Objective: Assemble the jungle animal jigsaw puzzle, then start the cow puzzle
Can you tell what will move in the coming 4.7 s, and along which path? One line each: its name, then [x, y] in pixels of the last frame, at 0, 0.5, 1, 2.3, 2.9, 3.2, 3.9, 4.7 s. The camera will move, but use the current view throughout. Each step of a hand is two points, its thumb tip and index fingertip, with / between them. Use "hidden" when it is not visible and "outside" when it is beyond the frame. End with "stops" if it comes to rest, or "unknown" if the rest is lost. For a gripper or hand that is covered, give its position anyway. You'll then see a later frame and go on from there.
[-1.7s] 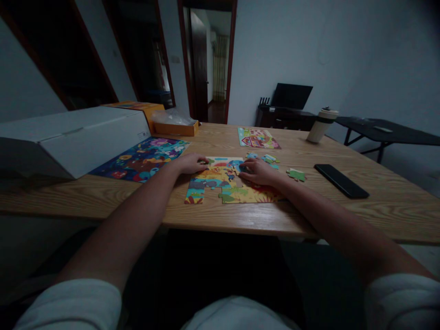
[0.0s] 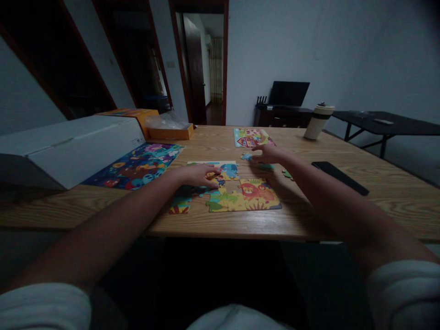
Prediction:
jungle animal puzzle: [224, 187] [216, 195] stops
light blue puzzle piece: [247, 157] [246, 156] [247, 161] [233, 180] [237, 179] stops
blue and green edge puzzle piece: [263, 159] [263, 159] [263, 159] [263, 159] [263, 159] [263, 159] [263, 159] [234, 168]
left hand: [218, 188]/[221, 174] [220, 177]/[218, 169] [216, 166]/[219, 161] [226, 181]/[230, 178] [228, 187]/[237, 182] [227, 186]/[236, 183] [221, 169]/[224, 164] [221, 172]/[225, 167]
right hand: [252, 159]/[252, 151] [245, 162]/[246, 155] [242, 161]/[251, 160] [242, 184]/[236, 179] [245, 184]/[240, 178] [245, 184]/[239, 178] [272, 159]/[272, 153] [242, 173]/[235, 165]

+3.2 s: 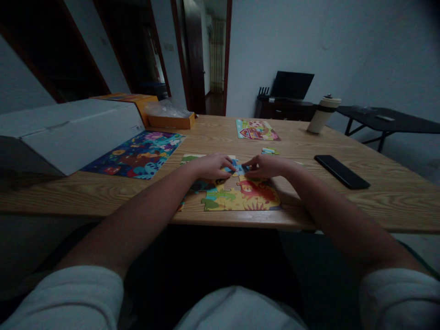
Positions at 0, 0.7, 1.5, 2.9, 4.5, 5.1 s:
blue and green edge puzzle piece: [268, 150] [268, 150] [238, 158] [237, 160] [241, 161] [241, 161]
teal and green puzzle piece: [269, 158] [269, 158] hidden hidden hidden [201, 195]
left hand: [230, 176]/[239, 174] [224, 160]/[227, 154] [224, 162]/[228, 157] [225, 164]/[228, 160] [188, 264]/[184, 245] [193, 268]/[185, 246]
right hand: [247, 175]/[241, 169] [275, 151]/[275, 145] [245, 164]/[237, 155] [239, 162]/[240, 159] unknown

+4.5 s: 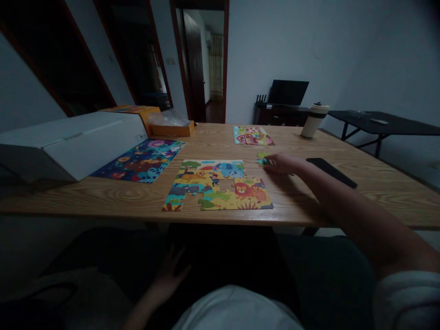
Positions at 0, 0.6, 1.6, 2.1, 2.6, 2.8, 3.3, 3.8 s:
left hand: [187, 265]/[184, 247] [193, 270]/[186, 249] [195, 220]/[201, 209] [192, 220]/[198, 212] [194, 219]/[201, 206] [194, 219]/[201, 204] [195, 223]/[200, 202] [197, 223]/[199, 200]

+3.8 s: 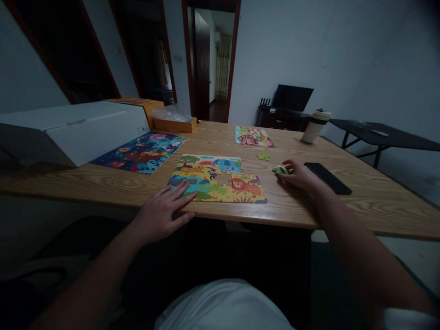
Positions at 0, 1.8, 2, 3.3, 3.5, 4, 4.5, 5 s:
green corner puzzle piece: [281, 171] [294, 168] [289, 169] hidden hidden [285, 166] stops
yellow puzzle piece: [263, 156] [263, 156] [263, 156] [255, 154] [240, 157] [239, 165] [231, 176] [224, 179]
left hand: [192, 217]/[196, 196] [203, 160]/[203, 157] [203, 160]/[202, 157] [204, 163]/[205, 159] [216, 159]/[218, 156] [233, 167]/[233, 161] [227, 172]/[228, 166] [222, 181]/[224, 174]
right hand: [278, 176]/[280, 167] [287, 170]/[295, 165] [290, 166]/[289, 165] [252, 150]/[247, 145] [244, 149]/[237, 144] [241, 157]/[237, 156] [238, 168]/[230, 168] [230, 182]/[227, 178]

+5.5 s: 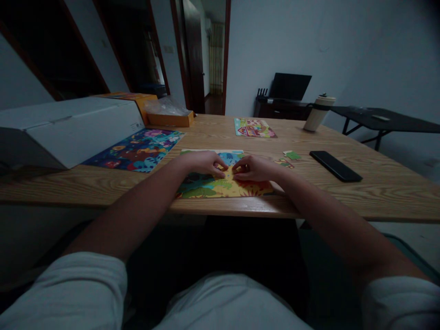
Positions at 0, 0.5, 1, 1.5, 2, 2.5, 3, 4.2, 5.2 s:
green corner puzzle piece: [293, 155] [293, 155] [293, 155] [293, 155] [293, 155] [293, 155] [291, 154] [250, 153] [250, 155]
multicolored patterned puzzle piece: [285, 162] [285, 162] [277, 161] [267, 162] [253, 164] stops
left hand: [225, 177]/[227, 170] [218, 166]/[219, 158] [221, 166]/[221, 161] [222, 166]/[222, 160] [221, 167]/[221, 160] [221, 167]/[222, 161] [221, 167]/[221, 160] [221, 167]/[222, 159] [220, 152]/[220, 147]
right hand: [234, 179]/[234, 176] [284, 154]/[282, 149] [279, 166]/[278, 160] [269, 166]/[266, 154] [254, 165]/[250, 162] [251, 165]/[246, 163] [291, 152]/[289, 149] [246, 151]/[248, 152] [249, 144]/[246, 143]

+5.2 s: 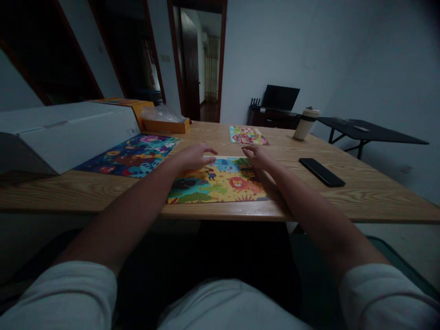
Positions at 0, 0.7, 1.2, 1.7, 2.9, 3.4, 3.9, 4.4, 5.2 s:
jungle animal puzzle: [217, 179] [211, 178] [203, 174] [199, 158] [207, 133] stops
cow farm puzzle: [248, 135] [248, 135] [248, 135] hidden [259, 161] [262, 177] stops
left hand: [216, 159]/[216, 154] [206, 191]/[206, 178] [210, 189]/[211, 174] [212, 168]/[207, 159] [218, 136]/[217, 130] [224, 191]/[235, 169] unknown
right hand: [243, 151]/[240, 150] [224, 185]/[220, 169] [226, 159]/[221, 144] unknown

